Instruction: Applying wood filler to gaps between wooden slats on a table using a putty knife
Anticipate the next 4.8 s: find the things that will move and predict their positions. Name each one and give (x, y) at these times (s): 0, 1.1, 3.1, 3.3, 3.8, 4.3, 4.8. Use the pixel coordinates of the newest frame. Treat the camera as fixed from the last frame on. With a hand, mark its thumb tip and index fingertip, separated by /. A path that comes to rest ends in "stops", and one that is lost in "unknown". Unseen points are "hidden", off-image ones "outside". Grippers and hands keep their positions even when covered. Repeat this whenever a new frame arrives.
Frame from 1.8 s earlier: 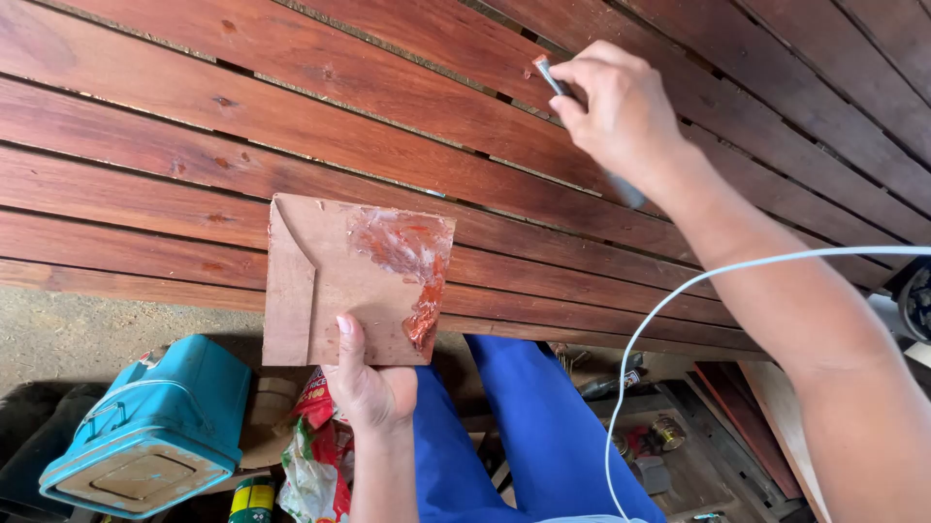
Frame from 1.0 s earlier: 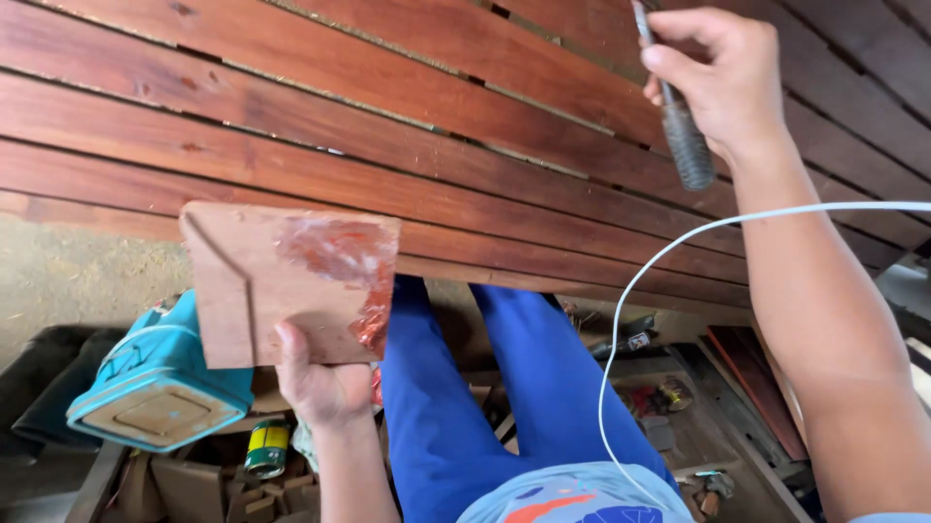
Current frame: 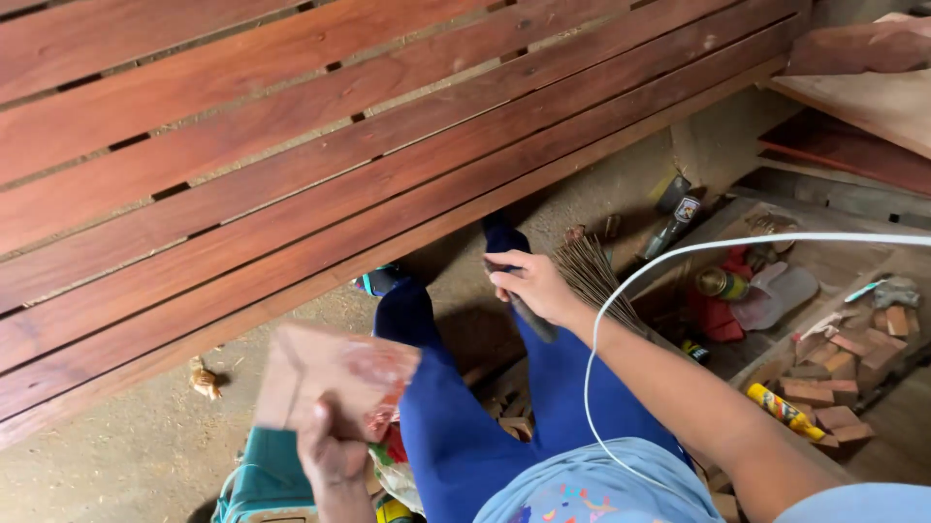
square wooden board with reddish filler: (335, 384) hidden hidden (574, 287) (647, 283) (665, 345) (828, 386)
narrow putty knife with dark handle: (519, 301) hidden hidden (534, 260) (592, 243) (623, 283) (786, 305)
right hand: (492, 279)/(483, 260) outside (566, 137)/(560, 99) (589, 177)/(571, 144) (613, 277)/(595, 261) (726, 278)/(705, 262) (819, 294)/(783, 299)

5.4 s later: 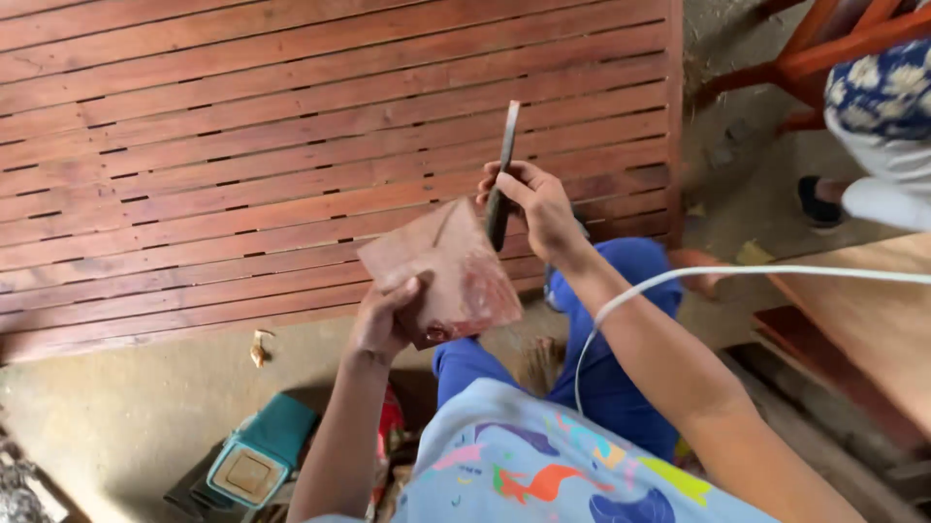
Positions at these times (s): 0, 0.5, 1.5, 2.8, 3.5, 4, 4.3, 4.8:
square wooden board with reddish filler: (441, 273) (391, 188) outside outside outside outside outside outside
narrow putty knife with dark handle: (503, 176) outside outside outside outside outside outside outside
left hand: (417, 290)/(417, 279) (368, 212)/(380, 213) outside outside outside outside outside outside
right hand: (493, 184)/(485, 179) outside outside outside outside outside outside outside

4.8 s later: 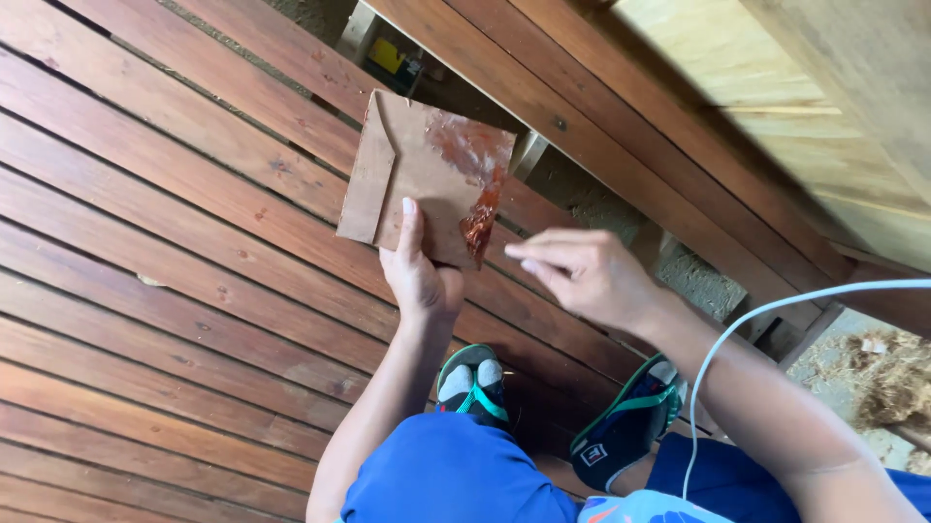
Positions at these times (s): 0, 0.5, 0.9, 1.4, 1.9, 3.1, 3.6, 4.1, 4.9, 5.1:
narrow putty knife with dark handle: (560, 270) (551, 39) (543, 35) (548, 59) (546, 19) (553, 22) (553, 51) (570, 42) (563, 75) (555, 81)
left hand: (408, 194)/(399, 188) (420, 194)/(412, 176) (403, 190)/(398, 172) (399, 194)/(393, 175) (397, 196)/(391, 175) (397, 199)/(392, 177) (393, 201)/(390, 179) (395, 203)/(391, 182) stops
right hand: (526, 253)/(507, 246) (526, 24)/(507, 15) (522, 16)/(496, 12) (511, 37)/(501, 15) (517, 26)/(502, 4) (525, 19)/(506, 6) (514, 29)/(506, 8) (533, 28)/(522, 3) (524, 41)/(518, 21) (517, 47)/(515, 37)

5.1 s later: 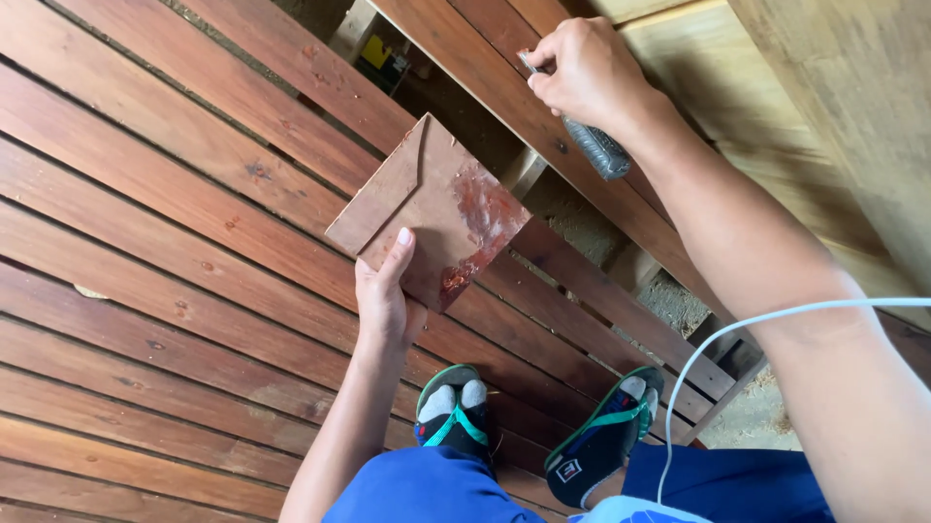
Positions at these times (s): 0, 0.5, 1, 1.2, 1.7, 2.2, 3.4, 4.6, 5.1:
square wooden board with reddish filler: (428, 212) (428, 206) (452, 214) (461, 210) (456, 207) (450, 212) (434, 204) (433, 223) (440, 214)
narrow putty knife with dark handle: (570, 115) (668, 188) (568, 314) (588, 303) (561, 320) (552, 334) (584, 311) (643, 151) (648, 139)
left hand: (408, 235)/(400, 210) (411, 225)/(400, 211) (432, 229)/(435, 227) (444, 228)/(445, 226) (451, 229)/(423, 218) (426, 223)/(417, 218) (422, 217)/(400, 212) (423, 241)/(402, 223) (429, 241)/(406, 218)
right hand: (534, 76)/(531, 64) (640, 154)/(641, 125) (543, 302)/(539, 286) (555, 292)/(551, 276) (538, 308)/(523, 303) (519, 319)/(512, 309) (561, 294)/(546, 287) (634, 135)/(619, 122) (632, 125)/(614, 115)

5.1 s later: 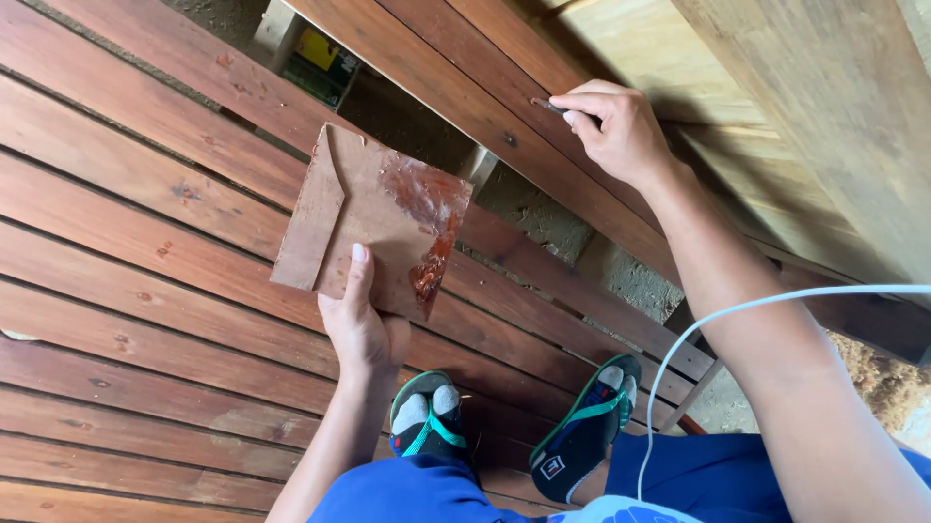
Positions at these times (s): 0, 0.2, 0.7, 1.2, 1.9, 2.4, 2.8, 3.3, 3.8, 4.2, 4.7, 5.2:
narrow putty knife with dark handle: (589, 123) (590, 124) (579, 158) (594, 122) (613, 114) (580, 168) (606, 106) (614, 116) (578, 170) (604, 117) (603, 104) (577, 160)
right hand: (572, 110)/(552, 102) (569, 113)/(552, 101) (548, 126)/(546, 104) (567, 112)/(556, 96) (569, 102)/(554, 100) (544, 136)/(541, 132) (571, 104)/(552, 96) (573, 108)/(556, 102) (542, 136)/(539, 133) (574, 114)/(558, 100) (566, 104)/(548, 101) (546, 128)/(543, 109)

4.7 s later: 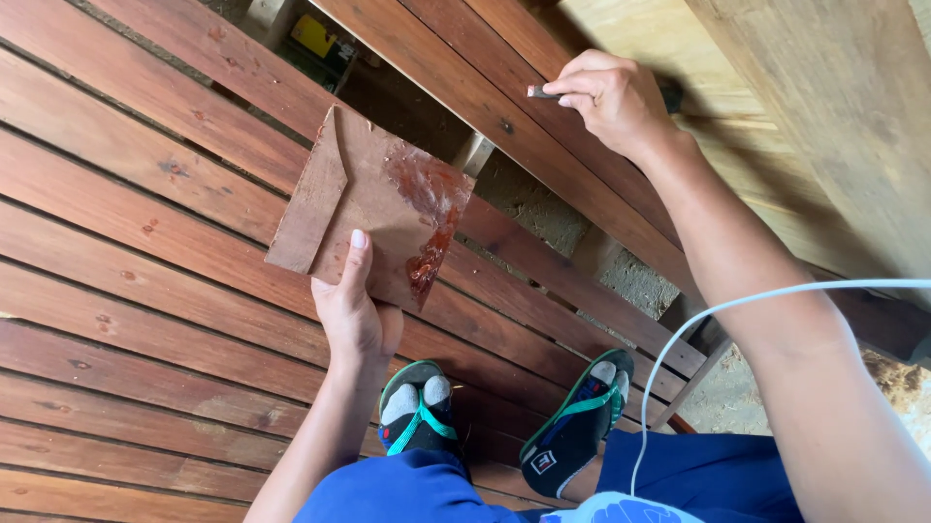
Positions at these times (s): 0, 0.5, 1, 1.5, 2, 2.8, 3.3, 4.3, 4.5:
square wooden board with reddish filler: (371, 208) (373, 211) (376, 205) (361, 204) (372, 208) (376, 207) (381, 206) (357, 194) (346, 202)
narrow putty knife with dark handle: (602, 93) (575, 149) (603, 135) (489, 304) (487, 319) (506, 343) (492, 328) (502, 298) (546, 209)
left hand: (359, 235)/(338, 212) (359, 238)/(339, 215) (364, 236)/(344, 210) (355, 227)/(331, 214) (352, 232)/(344, 224) (351, 228)/(346, 226) (354, 226)/(350, 223) (340, 218)/(326, 215) (333, 220)/(319, 220)
right hand: (565, 93)/(548, 89) (545, 115)/(542, 96) (571, 110)/(565, 85) (462, 300)/(449, 283) (460, 310)/(446, 297) (475, 313)/(460, 305) (458, 309)/(457, 291) (467, 278)/(450, 280) (522, 198)/(510, 192)

